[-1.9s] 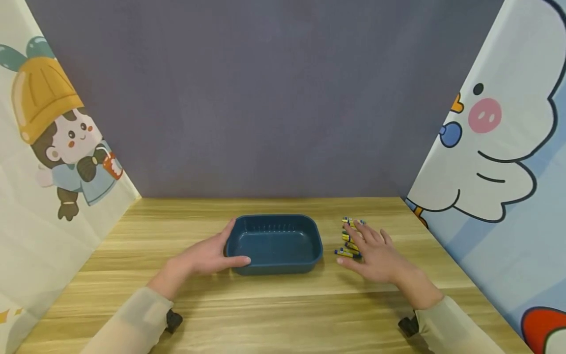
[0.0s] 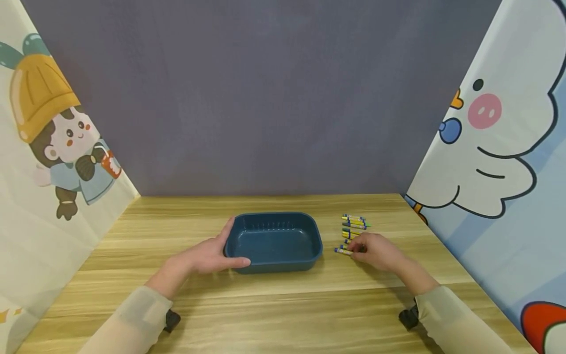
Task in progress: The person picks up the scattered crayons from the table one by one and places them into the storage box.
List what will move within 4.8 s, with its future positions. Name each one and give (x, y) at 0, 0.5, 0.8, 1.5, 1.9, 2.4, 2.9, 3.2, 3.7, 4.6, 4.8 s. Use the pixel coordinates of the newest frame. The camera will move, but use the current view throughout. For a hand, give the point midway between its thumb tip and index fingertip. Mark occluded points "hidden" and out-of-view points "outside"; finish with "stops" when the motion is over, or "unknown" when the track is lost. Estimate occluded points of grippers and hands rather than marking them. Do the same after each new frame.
dark blue crayon with yellow wrapper: (347, 252) (337, 228) (318, 223) (265, 223) (253, 226) (252, 236) stops
right hand: (352, 256) (342, 232) (321, 225) (268, 224) (254, 227) (254, 238) (257, 241) (257, 237) (257, 236) (254, 228) (264, 220)

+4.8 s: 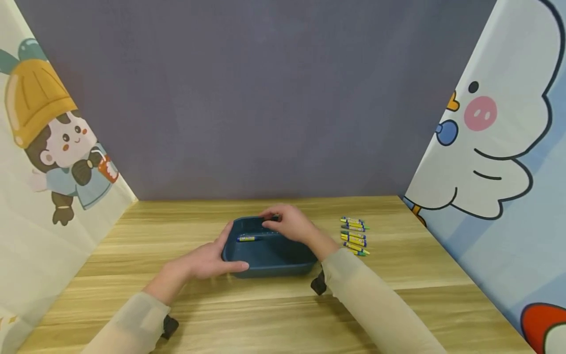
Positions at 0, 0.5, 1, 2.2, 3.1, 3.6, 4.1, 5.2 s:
dark green crayon with yellow wrapper: (357, 253) (357, 253) (357, 253) (350, 254) (329, 227) (284, 228) (258, 231) (249, 243)
right hand: (262, 223) (330, 227) (353, 255) (353, 258) (334, 230) (287, 229) (259, 231) (252, 246)

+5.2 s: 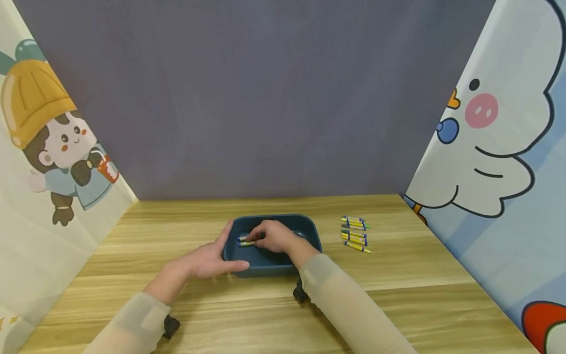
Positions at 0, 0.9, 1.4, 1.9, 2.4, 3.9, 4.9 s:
bright green crayon with yellow wrapper: (356, 225) (356, 225) (356, 225) (356, 225) hidden (364, 226) (310, 214)
right hand: (252, 245) (253, 244) (250, 241) (272, 223) (342, 216) (374, 229) (315, 214)

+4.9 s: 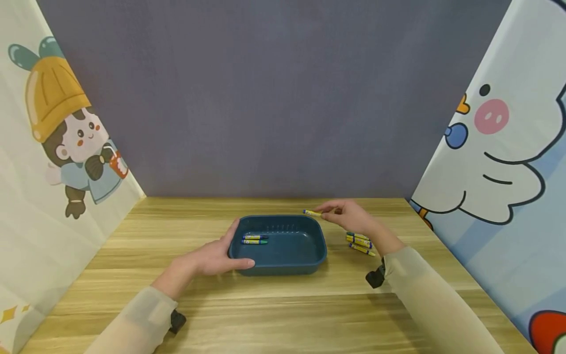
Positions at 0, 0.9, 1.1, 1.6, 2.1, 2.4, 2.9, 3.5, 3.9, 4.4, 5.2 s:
bright green crayon with yellow wrapper: (316, 214) (255, 239) (254, 243) stops
lime crayon with yellow wrapper: (363, 249) (363, 249) (363, 249) (363, 249) (363, 249) (363, 249) (363, 249) (362, 248) (362, 248) (361, 248) (337, 232)
right hand: (321, 215) (257, 240) (257, 244) (257, 245) (256, 244) (259, 232) (310, 225) (356, 247) (370, 254) (368, 255) (345, 235)

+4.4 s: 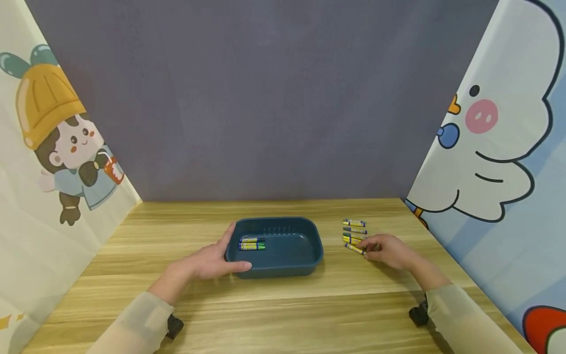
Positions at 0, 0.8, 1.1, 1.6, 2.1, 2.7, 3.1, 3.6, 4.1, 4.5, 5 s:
lime crayon with yellow wrapper: (356, 249) (333, 233) (311, 231) (273, 235) (250, 240) (251, 250) stops
right hand: (364, 255) (341, 236) (319, 233) (279, 236) (255, 243) (256, 250) (257, 253) (256, 252) (258, 240) (301, 223) (355, 238)

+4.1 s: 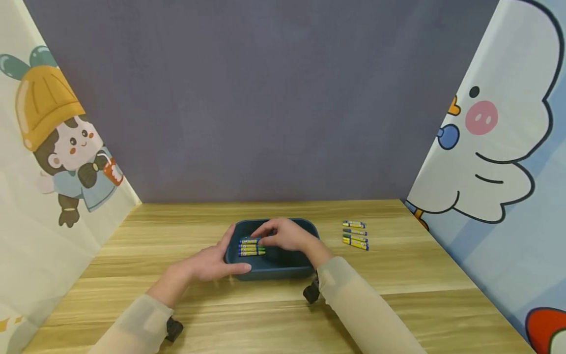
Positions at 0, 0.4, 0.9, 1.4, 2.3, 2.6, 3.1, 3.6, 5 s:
yellow crayon with yellow wrapper: (356, 243) (356, 243) (356, 243) (356, 244) (355, 250) (351, 244) (320, 231) (282, 233) (250, 257)
right hand: (257, 241) (301, 224) (355, 240) (365, 248) (365, 255) (359, 248) (330, 234) (292, 235) (258, 257)

